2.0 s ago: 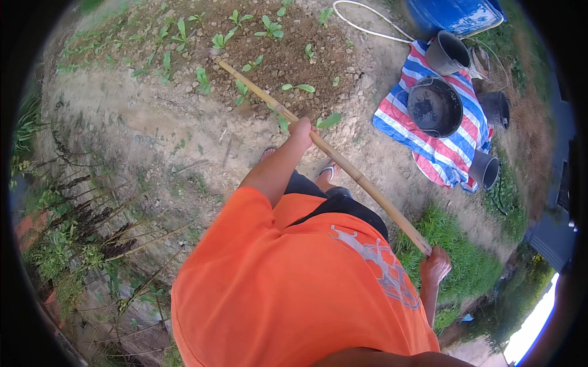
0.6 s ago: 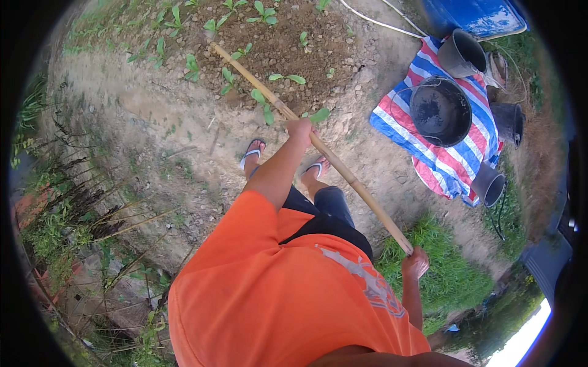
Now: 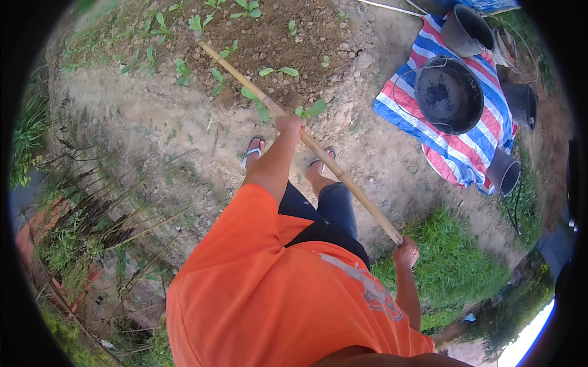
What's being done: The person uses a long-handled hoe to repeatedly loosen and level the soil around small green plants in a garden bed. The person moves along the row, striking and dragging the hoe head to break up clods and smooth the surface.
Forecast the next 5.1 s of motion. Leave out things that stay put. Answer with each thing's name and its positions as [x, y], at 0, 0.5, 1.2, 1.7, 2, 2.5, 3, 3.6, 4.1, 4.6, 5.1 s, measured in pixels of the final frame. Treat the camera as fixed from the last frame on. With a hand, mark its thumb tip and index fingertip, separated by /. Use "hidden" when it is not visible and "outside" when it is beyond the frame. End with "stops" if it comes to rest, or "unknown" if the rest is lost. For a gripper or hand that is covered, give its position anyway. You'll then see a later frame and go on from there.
long bamboo-handled hoe: [307, 139] [302, 143] [312, 137] [309, 128] [309, 128] [310, 132] [317, 144] [269, 127] [211, 120] [199, 125] [168, 119]
left hand: [295, 115]/[292, 117] [294, 125]/[287, 126] [298, 112]/[296, 114] [302, 108]/[301, 111] [303, 112]/[301, 114] [307, 114]/[305, 117] [310, 126]/[304, 129] [262, 102]/[255, 106] [211, 90]/[209, 96] [206, 90]/[205, 92] [177, 75]/[179, 75]
right hand: [403, 245]/[404, 243] [389, 257]/[388, 250] [411, 246]/[412, 244] [416, 239]/[417, 238] [412, 238]/[413, 235] [411, 251]/[413, 249] [421, 272]/[423, 270] [404, 281]/[405, 278] [354, 289]/[357, 289] [324, 294]/[327, 291] [259, 307]/[250, 317]

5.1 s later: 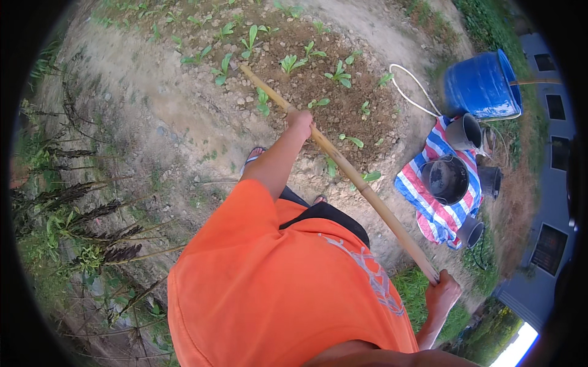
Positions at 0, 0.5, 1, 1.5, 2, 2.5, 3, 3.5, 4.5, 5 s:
long bamboo-handled hoe: [339, 159] [313, 132] [312, 130] [319, 141] [317, 164] [295, 155] [308, 171] [320, 172] [335, 175] [304, 148]
left hand: [306, 111]/[303, 111] [294, 98]/[289, 98] [294, 96]/[289, 97] [302, 99]/[297, 99] [299, 118]/[296, 118] [283, 110]/[280, 110] [293, 127]/[288, 124] [301, 130]/[296, 127] [317, 133]/[311, 131] [286, 100]/[284, 99]
right hand: [434, 281]/[438, 283] [449, 314]/[450, 316] [444, 322]/[445, 325] [439, 335]/[439, 338] [418, 336]/[418, 337] [389, 319]/[389, 319] [406, 329]/[407, 329] [415, 336]/[416, 337] [437, 350]/[439, 351] [391, 316]/[392, 314]

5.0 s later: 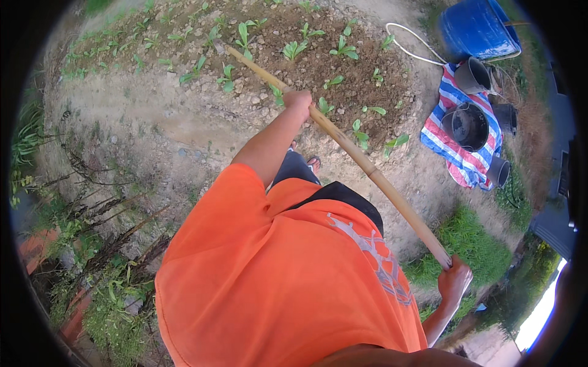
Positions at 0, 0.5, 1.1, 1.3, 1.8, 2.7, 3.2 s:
long bamboo-handled hoe: [345, 142] [335, 143] [294, 141] [298, 160] [305, 111] [334, 112] [295, 101]
left hand: [306, 97]/[303, 96] [297, 96]/[294, 96] [279, 97]/[275, 97] [283, 114]/[280, 114] [291, 72]/[287, 71] [308, 72]/[304, 71] [276, 65]/[274, 64]
right hand: [452, 271]/[453, 269] [458, 277]/[460, 278] [400, 310]/[402, 311] [404, 334]/[405, 336] [415, 293]/[418, 291] [458, 280]/[460, 278] [400, 260]/[400, 259]

